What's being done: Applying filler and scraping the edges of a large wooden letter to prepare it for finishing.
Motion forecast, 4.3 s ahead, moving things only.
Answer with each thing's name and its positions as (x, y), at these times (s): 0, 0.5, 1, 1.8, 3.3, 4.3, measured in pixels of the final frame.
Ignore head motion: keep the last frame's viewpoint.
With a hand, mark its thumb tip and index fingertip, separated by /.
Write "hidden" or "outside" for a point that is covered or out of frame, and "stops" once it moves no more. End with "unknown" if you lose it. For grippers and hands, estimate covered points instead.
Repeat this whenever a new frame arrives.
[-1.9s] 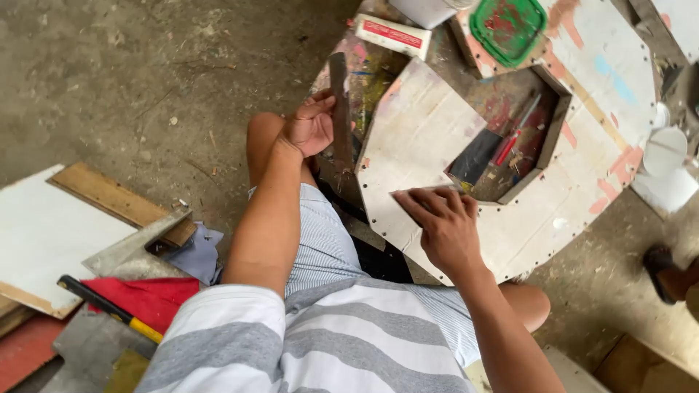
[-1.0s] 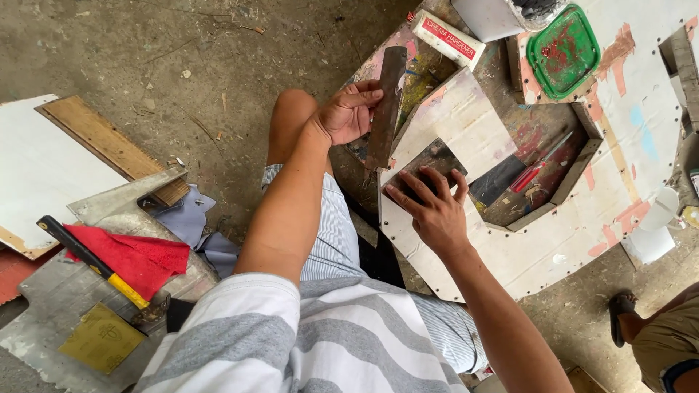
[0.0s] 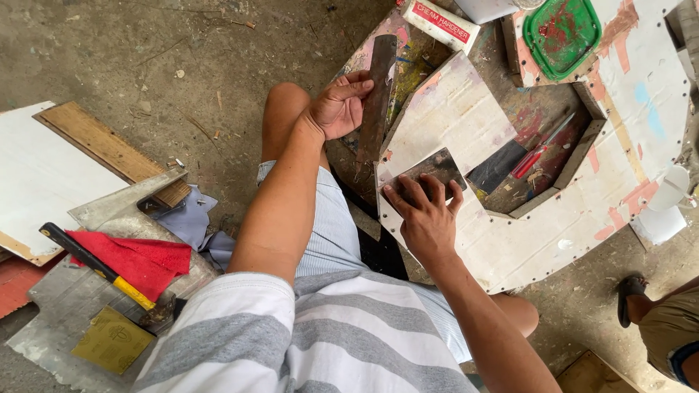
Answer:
long narrow metal scraper blade: (377, 96) (376, 98) (375, 97) (376, 97) (372, 97) (484, 251)
dark rectangular metal spreader: (428, 180) (424, 174) (426, 193) (416, 208) (429, 193) (552, 288)
left hand: (370, 86)/(372, 76) (369, 87)/(372, 76) (369, 85)/(373, 78) (370, 86)/(371, 78) (366, 82)/(371, 75) (474, 230)/(478, 225)
right hand: (414, 212)/(386, 189) (412, 200)/(385, 177) (410, 219)/(386, 193) (388, 219)/(386, 177) (405, 215)/(387, 201) (569, 286)/(576, 269)

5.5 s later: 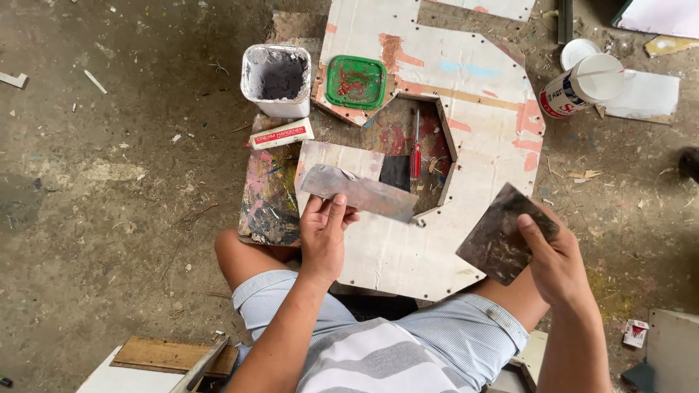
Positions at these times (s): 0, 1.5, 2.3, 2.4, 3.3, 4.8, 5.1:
long narrow metal scraper blade: (359, 193) (266, 191) (272, 192) stops
dark rectangular metal spreader: (507, 234) (381, 285) (364, 279) (365, 279) (365, 272) (376, 273) (380, 272)
left hand: (341, 198)/(343, 202) (250, 196)/(250, 201) (255, 196)/(256, 200) stops
right hand: (526, 219)/(511, 208) (392, 292)/(355, 274) (349, 291)/(330, 279) (352, 291)/(331, 280) (362, 291)/(332, 281) (374, 287)/(344, 283) (378, 289)/(349, 285)

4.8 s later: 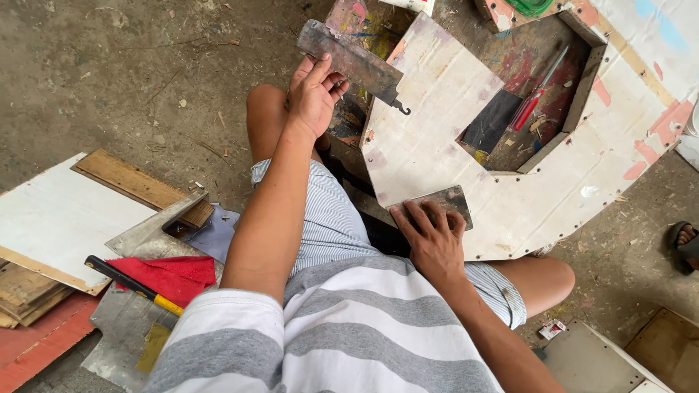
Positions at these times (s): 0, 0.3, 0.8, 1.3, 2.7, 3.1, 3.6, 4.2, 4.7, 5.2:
long narrow metal scraper blade: (351, 62) (350, 62) (349, 62) (349, 62) (425, 170) (514, 229) (516, 214) (550, 180) (556, 212) (328, 39)
dark rectangular metal spreader: (434, 213) (434, 212) (441, 217) (437, 209) (583, 251) (581, 243) (528, 280) (542, 240) (558, 241) (632, 272)
left hand: (329, 56)/(325, 61) (329, 57)/(325, 61) (328, 56)/(323, 62) (328, 56)/(325, 61) (398, 162)/(404, 162) (514, 189)/(507, 195) (508, 179)/(503, 189) (527, 161)/(521, 172) (552, 212)/(531, 225) outside/(314, 23)
right hand: (422, 225)/(394, 208) (420, 227)/(394, 210) (422, 238)/(397, 219) (421, 233)/(393, 213) (593, 256)/(586, 236) (603, 240)/(562, 242) (555, 266)/(507, 278) (575, 225)/(570, 207) (607, 226)/(600, 213) (668, 289)/(691, 257)

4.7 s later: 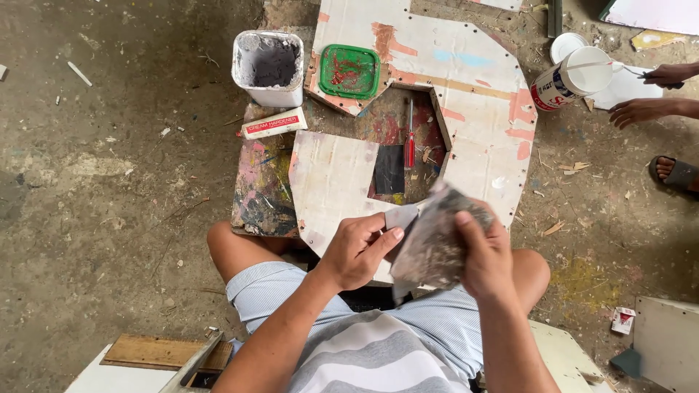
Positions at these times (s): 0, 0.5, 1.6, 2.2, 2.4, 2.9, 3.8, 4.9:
long narrow metal scraper blade: (408, 221) (240, 175) (250, 170) stops
dark rectangular metal spreader: (439, 238) (525, 233) (452, 208) (450, 211) (451, 210) (450, 205) (453, 205) (474, 195)
left hand: (401, 223)/(401, 237) (209, 160)/(227, 170) (222, 155)/(239, 167) stops
right hand: (461, 211)/(454, 204) (553, 234)/(554, 202) (440, 222)/(421, 206) (438, 228)/(418, 209) (438, 228)/(417, 212) (444, 225)/(420, 209) (440, 228)/(420, 216) (466, 213)/(441, 202)

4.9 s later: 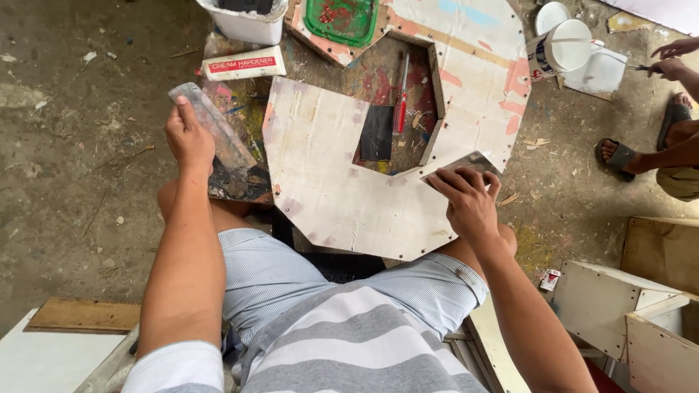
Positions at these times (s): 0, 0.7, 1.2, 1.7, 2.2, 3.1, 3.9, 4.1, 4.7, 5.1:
long narrow metal scraper blade: (213, 127) (213, 127) (211, 127) (212, 126) (206, 128) (342, 202) (404, 205) (424, 235) (399, 186) (408, 181)
dark rectangular metal spreader: (463, 172) (455, 169) (463, 175) (437, 182) (460, 180) (451, 219) (461, 268) (485, 226) (491, 235) (433, 227)
left hand: (179, 103)/(202, 121) (178, 101)/(200, 124) (176, 100)/(199, 122) (178, 100)/(199, 123) (169, 105)/(196, 120) (312, 180)/(312, 196) (373, 171)/(377, 190) (394, 182)/(391, 205) (369, 158)/(374, 176) (381, 173)/(386, 185)
right hand: (452, 191)/(429, 177) (444, 186)/(420, 174) (452, 197)/(429, 185) (431, 191)/(418, 176) (449, 184)/(434, 175) (456, 216)/(453, 197) (458, 236)/(442, 261) (506, 190)/(485, 207) (503, 200)/(482, 209) (451, 201)/(444, 199)

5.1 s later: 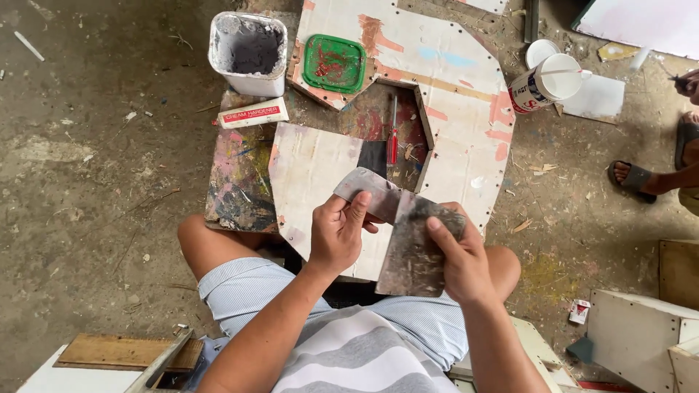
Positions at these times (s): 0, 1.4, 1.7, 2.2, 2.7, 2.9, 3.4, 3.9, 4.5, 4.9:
long narrow metal scraper blade: (389, 203) (156, 179) (161, 170) (167, 167) stops
dark rectangular metal spreader: (421, 247) (444, 188) (440, 186) (438, 200) (449, 186) (443, 191) (462, 167) (454, 164) (449, 164) (449, 162)
left hand: (363, 197)/(371, 207) (167, 188)/(151, 190) (173, 183)/(165, 186) (178, 180)/(169, 185) (178, 178)/(173, 180) (178, 179)/(166, 181) (179, 176)/(177, 180) (181, 178)/(170, 179) (178, 176)/(171, 179) (177, 176)/(166, 181)
right hand: (434, 221)/(429, 220) (453, 192)/(431, 183) (450, 192)/(431, 180) (444, 205)/(425, 186) (454, 189)/(434, 177) (451, 196)/(429, 182) (456, 185)/(434, 182) (457, 185)/(430, 188) (458, 185)/(426, 185) (464, 188)/(425, 185)

